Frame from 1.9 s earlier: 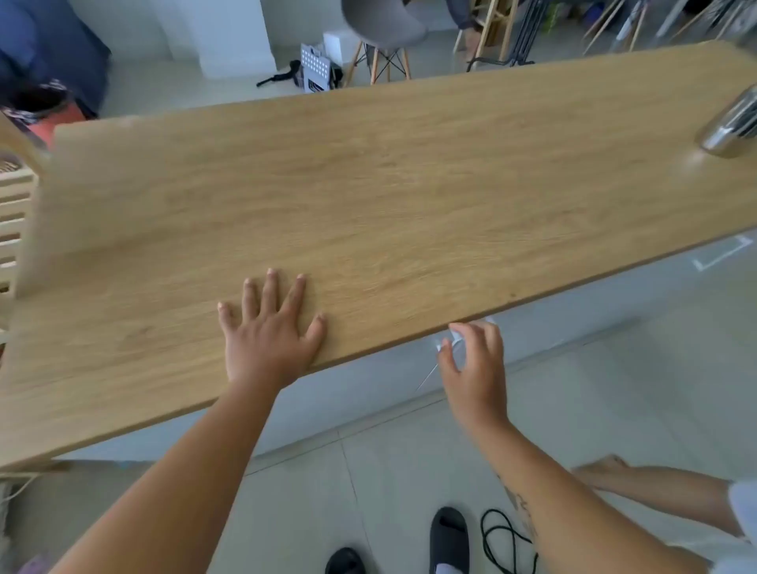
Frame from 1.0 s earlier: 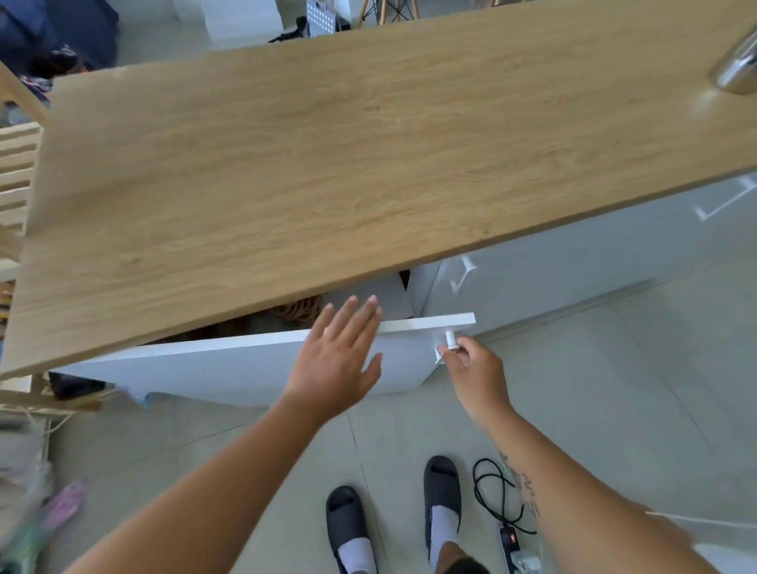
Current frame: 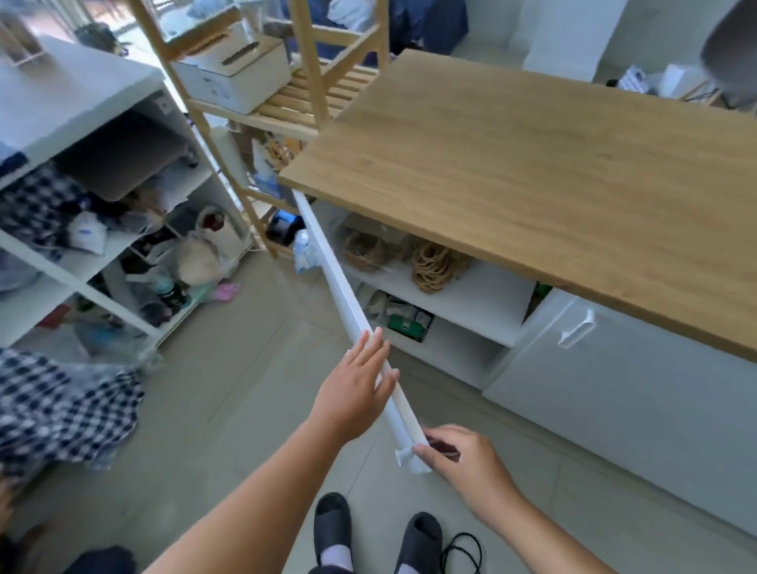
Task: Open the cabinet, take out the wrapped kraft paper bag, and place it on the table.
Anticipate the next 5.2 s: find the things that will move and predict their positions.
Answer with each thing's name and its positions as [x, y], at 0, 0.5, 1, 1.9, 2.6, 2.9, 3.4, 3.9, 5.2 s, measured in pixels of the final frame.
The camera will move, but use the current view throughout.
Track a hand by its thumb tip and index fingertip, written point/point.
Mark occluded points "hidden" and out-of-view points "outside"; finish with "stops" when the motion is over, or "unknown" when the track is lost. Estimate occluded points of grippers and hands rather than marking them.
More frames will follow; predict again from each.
white cabinet door: [355, 325] [316, 331] [279, 351] [260, 332] [222, 336] stops
left hand: [394, 366]/[388, 332] [279, 401]/[261, 357] [161, 392]/[153, 363] [119, 363]/[74, 326] [296, 290]/[289, 259] [335, 280]/[332, 252] [342, 267]/[345, 245] [343, 248]/[331, 254] [338, 282]/[344, 288]
right hand: [415, 447]/[411, 445] [314, 337]/[301, 306] [211, 354]/[191, 305] [181, 320]/[162, 279] [350, 292]/[364, 265] [384, 282]/[399, 263] [386, 277]/[407, 266] [379, 255]/[391, 279] [357, 300]/[359, 307]

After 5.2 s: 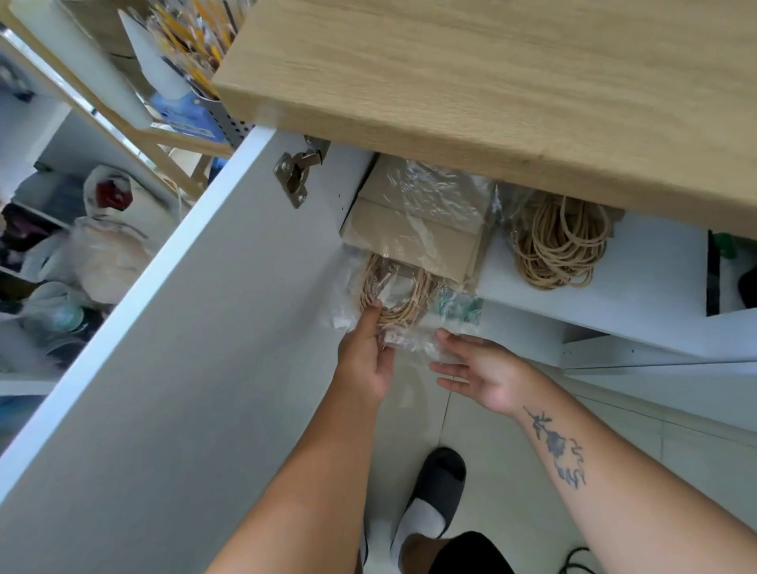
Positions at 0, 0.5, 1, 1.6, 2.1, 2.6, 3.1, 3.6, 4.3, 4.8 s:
wrapped pack of large kraft paper bags: [414, 237] [417, 244] [408, 279] [395, 299] [392, 349] [410, 514] [586, 513] outside outside outside
left hand: [386, 303]/[392, 304] [384, 309]/[384, 317] [377, 370]/[378, 361] [361, 384]/[361, 374] [331, 454]/[338, 435] outside unknown
right hand: [434, 334]/[432, 339] [470, 250]/[461, 268] [467, 258]/[458, 274] [455, 274]/[450, 285] [467, 317]/[458, 322] outside unknown

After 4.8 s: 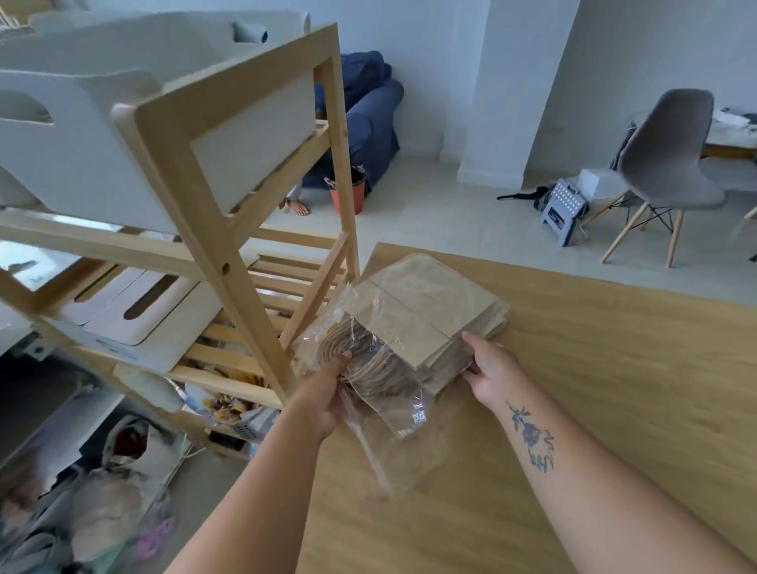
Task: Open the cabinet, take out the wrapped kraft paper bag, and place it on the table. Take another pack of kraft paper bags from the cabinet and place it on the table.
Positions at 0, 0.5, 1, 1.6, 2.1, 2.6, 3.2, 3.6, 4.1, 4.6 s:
wrapped pack of large kraft paper bags: [402, 329] [399, 304] [382, 298] stops
wrapped pack of small kraft paper bags: outside outside outside outside outside outside [488, 529] [483, 573] outside outside
left hand: [358, 354]/[354, 366] [347, 320]/[345, 340] [346, 439]/[336, 442] outside outside outside [473, 550]/[455, 522] outside/[442, 564] outside/[409, 569] outside
right hand: [459, 335]/[462, 336] [460, 318]/[464, 321] [499, 411]/[496, 408] outside outside outside [490, 536]/[475, 536] outside [523, 571]/[516, 567] [473, 555]/[469, 570]

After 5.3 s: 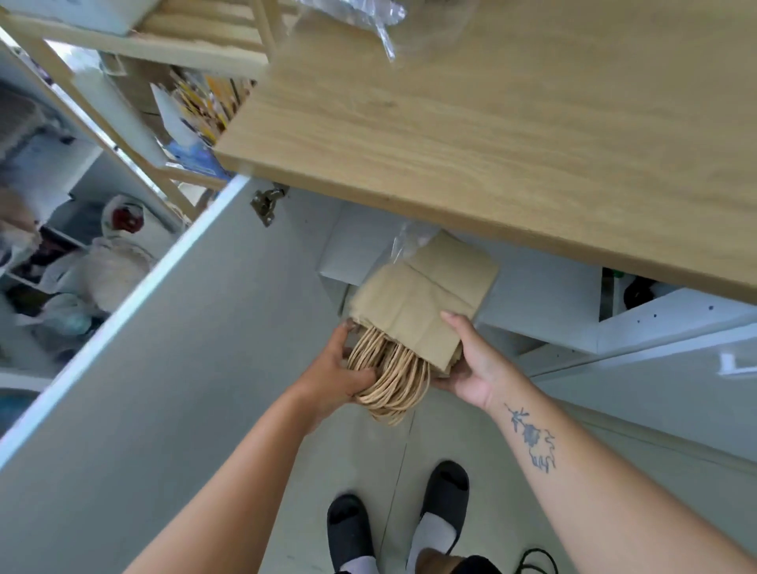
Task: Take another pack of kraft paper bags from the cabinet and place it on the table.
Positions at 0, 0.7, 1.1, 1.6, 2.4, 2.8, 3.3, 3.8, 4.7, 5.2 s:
wrapped pack of small kraft paper bags: [416, 314] [300, 349] [498, 129] outside outside outside outside outside outside outside
left hand: [377, 375]/[363, 321] [169, 504]/[177, 339] [357, 263]/[350, 116] [589, 58]/[570, 3] outside outside outside outside outside outside
right hand: [436, 314]/[426, 327] [328, 385]/[341, 363] [573, 118]/[509, 179] outside/[666, 26] outside outside outside outside outside outside

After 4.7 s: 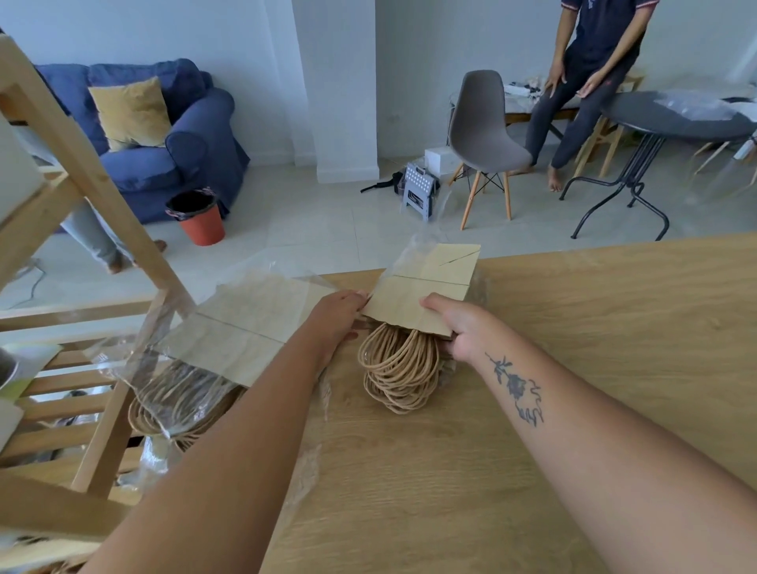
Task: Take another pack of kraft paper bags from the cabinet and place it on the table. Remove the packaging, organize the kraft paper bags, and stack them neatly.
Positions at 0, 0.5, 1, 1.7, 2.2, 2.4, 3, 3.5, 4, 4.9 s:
wrapped pack of small kraft paper bags: [416, 310] [419, 327] stops
thick stack of small kraft paper bags: [421, 296] [462, 322] [579, 420] outside outside [480, 569] [514, 553] [531, 545] [541, 545] [544, 559]
left hand: [363, 292]/[374, 299] [347, 307]/[345, 315] [527, 384]/[478, 388] [458, 556]/[431, 530] outside/[420, 514] outside/[439, 507] [468, 547]/[448, 482] [470, 554]/[453, 490] [469, 559]/[449, 489] [424, 447]/[382, 407]
right hand: [414, 304]/[422, 307] [463, 332]/[464, 331] [577, 438]/[547, 414] [510, 570]/[508, 534] outside/[453, 495] [502, 552]/[494, 484] [506, 558]/[505, 474] [517, 556]/[516, 468] [538, 538]/[534, 461] [503, 418]/[507, 383]

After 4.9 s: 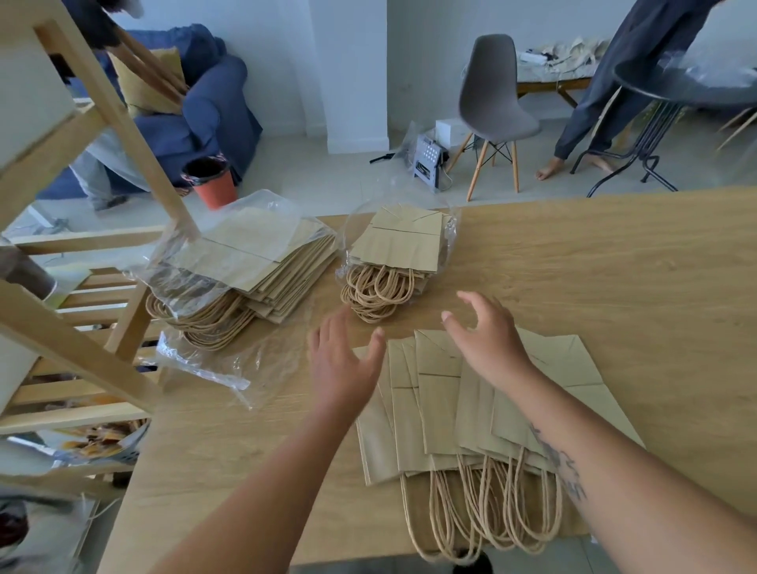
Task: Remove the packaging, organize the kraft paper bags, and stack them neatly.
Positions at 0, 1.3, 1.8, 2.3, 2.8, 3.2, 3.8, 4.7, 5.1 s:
thick stack of small kraft paper bags: [467, 402] [467, 402] [467, 402] [467, 402] [478, 410] [466, 414] [451, 413] [432, 428] [442, 431]
thin stack of small kraft paper bags: hidden [419, 233] [530, 334] [592, 394] [614, 396] [611, 399] [544, 402] [425, 402] [432, 403]
left hand: [378, 330]/[348, 303] [387, 239]/[377, 263] [502, 352]/[483, 362] [534, 405]/[524, 422] [541, 426]/[518, 380] [493, 423]/[450, 380] [421, 397]/[365, 389] [404, 391]/[395, 386] [406, 401]/[398, 386]
right hand: [446, 311]/[456, 290] [437, 264]/[436, 252] [551, 348]/[560, 348] [632, 414]/[653, 401] [595, 429]/[585, 375] [602, 425]/[596, 372] [566, 421]/[563, 372] [459, 409]/[470, 369] [469, 411]/[474, 372]

